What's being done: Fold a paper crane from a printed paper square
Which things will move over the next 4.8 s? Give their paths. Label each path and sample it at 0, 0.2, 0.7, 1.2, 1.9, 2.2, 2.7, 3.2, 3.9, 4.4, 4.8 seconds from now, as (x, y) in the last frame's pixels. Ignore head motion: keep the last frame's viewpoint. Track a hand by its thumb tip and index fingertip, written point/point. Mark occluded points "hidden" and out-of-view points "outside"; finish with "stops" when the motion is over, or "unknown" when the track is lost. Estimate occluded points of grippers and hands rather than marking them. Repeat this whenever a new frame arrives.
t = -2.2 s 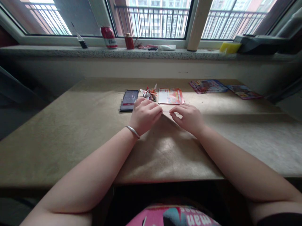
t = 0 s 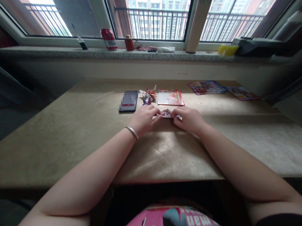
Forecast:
left hand: (160, 115)/(158, 115) (165, 119)/(162, 120) (158, 118)/(156, 119) (154, 117)/(153, 119) (158, 122)/(158, 110) (158, 123)/(159, 112) (157, 121)/(160, 104) (157, 117)/(161, 113) (163, 117)/(163, 116) (159, 115)/(160, 115) (157, 113)/(156, 111)
right hand: (176, 118)/(174, 118) (173, 120)/(171, 120) (175, 119)/(173, 118) (184, 115)/(182, 114) (172, 121)/(172, 115) (173, 120)/(172, 115) (176, 116)/(175, 114) (178, 114)/(177, 114) (178, 113)/(176, 114) (176, 113)/(175, 114) (173, 118)/(170, 119)

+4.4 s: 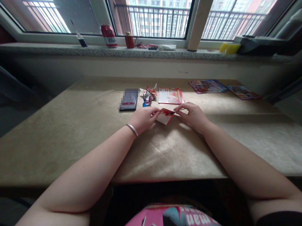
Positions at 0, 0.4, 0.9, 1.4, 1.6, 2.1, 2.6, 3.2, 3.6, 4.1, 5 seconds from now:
printed paper square: (165, 116) (166, 112) (168, 113) (168, 111) (170, 111) (171, 114) (173, 114) (174, 113) (177, 113) (175, 111) (177, 110)
left hand: (160, 113)/(161, 113) (158, 111)/(156, 109) (156, 112)/(159, 106) (155, 113)/(158, 112) (158, 118)/(162, 111) (158, 121)/(165, 117) (162, 126)/(166, 122) (162, 127)/(168, 122) (162, 125)/(171, 123) (164, 126)/(172, 122) (163, 128)/(168, 122)
right hand: (177, 112)/(176, 112) (174, 116)/(171, 117) (178, 122)/(173, 123) (178, 126)/(173, 125) (179, 126)/(177, 128) (181, 126)/(182, 128) (177, 118)/(182, 122) (177, 120)/(183, 122) (179, 119)/(184, 120) (175, 119)/(178, 118) (172, 119)/(176, 121)

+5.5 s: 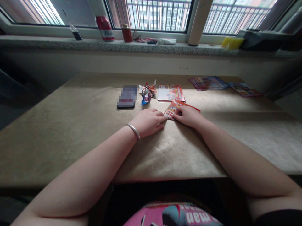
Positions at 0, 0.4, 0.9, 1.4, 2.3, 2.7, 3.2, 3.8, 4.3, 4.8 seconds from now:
left hand: (164, 126)/(167, 120) (163, 127)/(166, 121) (162, 127)/(165, 120) (159, 122)/(157, 123) (162, 125)/(167, 123) (161, 124)/(163, 124) (159, 126)/(164, 123) (160, 124)/(164, 122) (161, 125)/(163, 123) (159, 124)/(162, 122)
right hand: (172, 116)/(176, 118) (172, 116)/(177, 118) (172, 116)/(177, 118) (173, 117)/(177, 118) (174, 115)/(177, 114) (167, 119)/(169, 118) (166, 119)/(170, 119) (167, 117)/(171, 119) (167, 117)/(171, 119) (168, 120)/(171, 121)

